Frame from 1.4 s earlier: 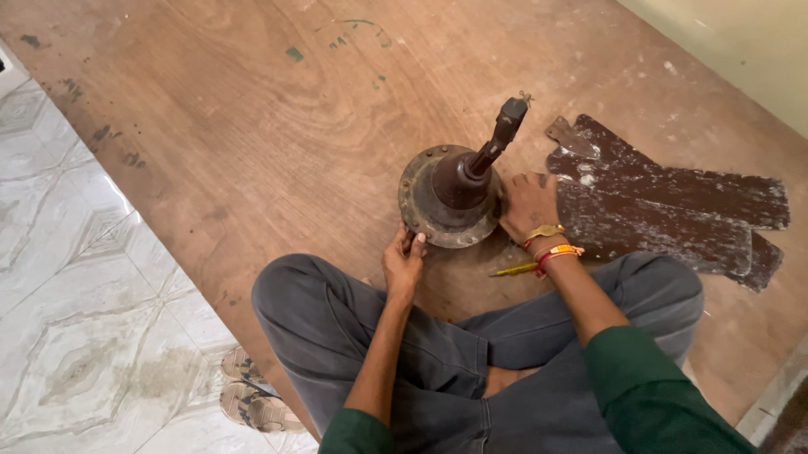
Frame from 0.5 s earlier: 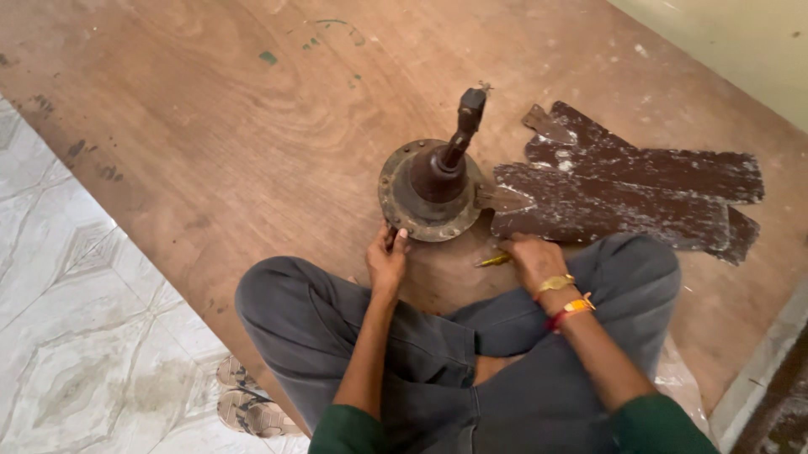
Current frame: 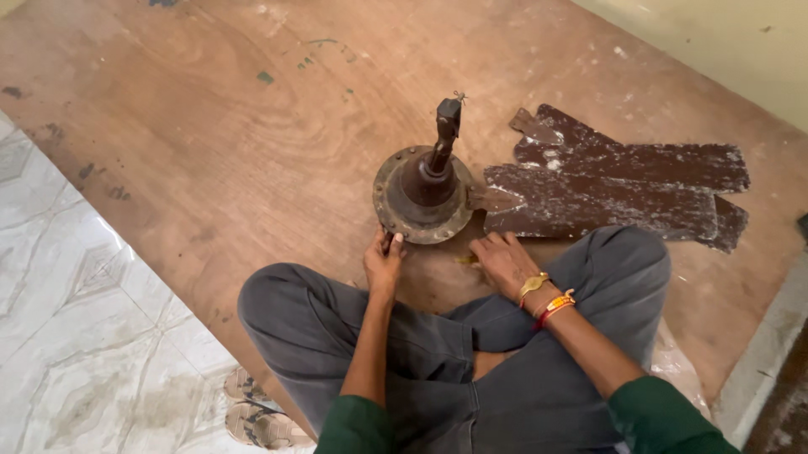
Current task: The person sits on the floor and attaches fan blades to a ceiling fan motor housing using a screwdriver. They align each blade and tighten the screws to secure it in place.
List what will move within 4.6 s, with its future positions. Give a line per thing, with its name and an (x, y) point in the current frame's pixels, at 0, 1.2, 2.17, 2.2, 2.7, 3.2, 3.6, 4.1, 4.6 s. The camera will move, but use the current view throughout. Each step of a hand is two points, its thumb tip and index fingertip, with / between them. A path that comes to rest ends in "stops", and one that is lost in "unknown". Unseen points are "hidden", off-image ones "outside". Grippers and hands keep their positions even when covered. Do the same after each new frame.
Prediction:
yellow screwdriver: (471, 259) (499, 192) (495, 194) stops
right hand: (477, 263)/(479, 252) (506, 191)/(512, 176) (497, 194)/(507, 162) (497, 193)/(508, 161) (496, 197)/(504, 165) (489, 201)/(494, 167) (491, 198)/(493, 168) (489, 196)/(492, 165) (493, 197)/(499, 165)

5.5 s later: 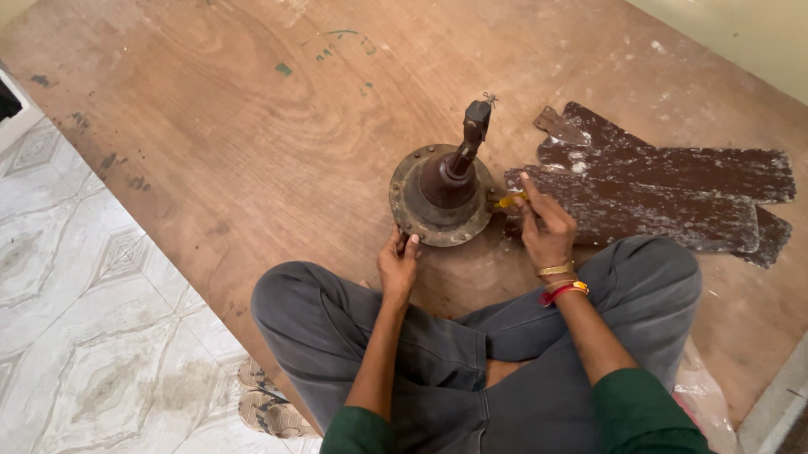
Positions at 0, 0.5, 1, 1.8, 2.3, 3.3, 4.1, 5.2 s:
right hand: (520, 199)/(524, 173) (512, 204)/(518, 175) (520, 200)/(519, 181) (517, 198)/(529, 179) (516, 204)/(515, 187) (518, 203)/(513, 179) (528, 191)/(531, 177) (516, 187)/(536, 180)

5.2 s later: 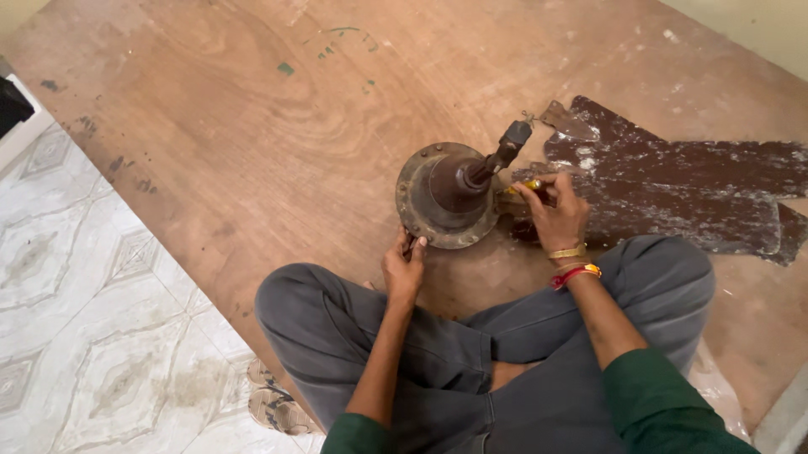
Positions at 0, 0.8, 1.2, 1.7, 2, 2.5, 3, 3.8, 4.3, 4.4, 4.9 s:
yellow screwdriver: (523, 187) (521, 185) (520, 186) (520, 186) (522, 188) (513, 186) (515, 181) (512, 181) (509, 176) stops
right hand: (520, 185)/(540, 177) (525, 185)/(534, 162) (530, 188)/(530, 165) (526, 185)/(538, 168) (520, 186)/(532, 175) (520, 186)/(520, 163) (518, 177)/(529, 164) (508, 170)/(522, 178) (511, 179)/(522, 167) (514, 177)/(520, 168) (514, 172)/(521, 170)

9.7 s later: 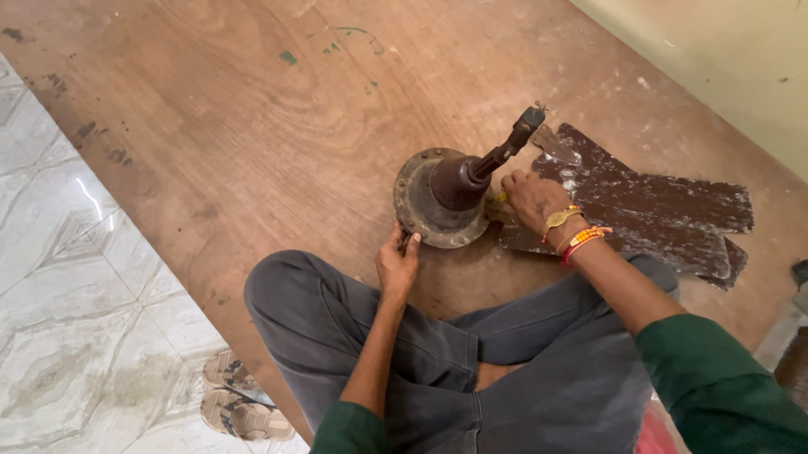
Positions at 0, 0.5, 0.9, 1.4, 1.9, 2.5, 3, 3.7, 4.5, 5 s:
yellow screwdriver: (502, 197) (508, 195) (507, 196) (503, 198) (506, 198) (508, 199) (507, 215) (498, 213) (500, 203) (542, 247)
right hand: (515, 195)/(512, 189) (520, 200)/(519, 194) (519, 198)/(514, 193) (520, 209)/(513, 195) (522, 200)/(520, 196) (509, 204)/(514, 198) (523, 227)/(509, 206) (510, 231)/(516, 221) (494, 206)/(506, 198) (524, 239)/(527, 251)

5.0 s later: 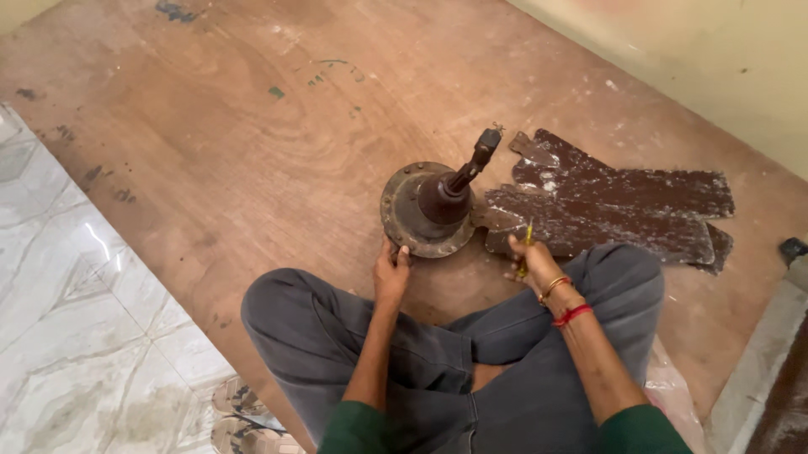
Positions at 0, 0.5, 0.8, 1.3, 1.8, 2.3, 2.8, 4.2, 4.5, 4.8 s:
brown ceiling fan motor housing with downrod: (431, 207) (431, 208) (434, 209) (432, 212) (431, 215) (436, 213) (434, 215) (430, 229) (424, 226) (429, 213)
yellow screwdriver: (526, 243) (513, 251) (521, 250) (525, 239) (518, 213) (508, 229) (473, 253) (490, 251) (522, 243) (531, 241)
worn brown fan blade: (593, 227) (593, 227) (611, 228) (620, 207) (583, 166) (536, 99) (463, 87) (340, 117) (325, 141) (335, 128)
left hand: (404, 249)/(384, 231) (400, 251)/(386, 240) (400, 250)/(378, 248) (387, 231)/(365, 214) (380, 210)/(376, 207) (399, 238)/(394, 230) (415, 256)/(399, 245) (415, 270)/(414, 270) (413, 268)/(413, 269) (424, 268)/(409, 275)
right hand: (509, 238)/(514, 249) (506, 245)/(504, 254) (508, 247)/(506, 261) (514, 240)/(517, 253) (510, 217)/(519, 227) (494, 220)/(495, 240) (449, 247)/(459, 267) (475, 248)/(484, 266) (552, 232)/(509, 241) (585, 242)/(534, 263)

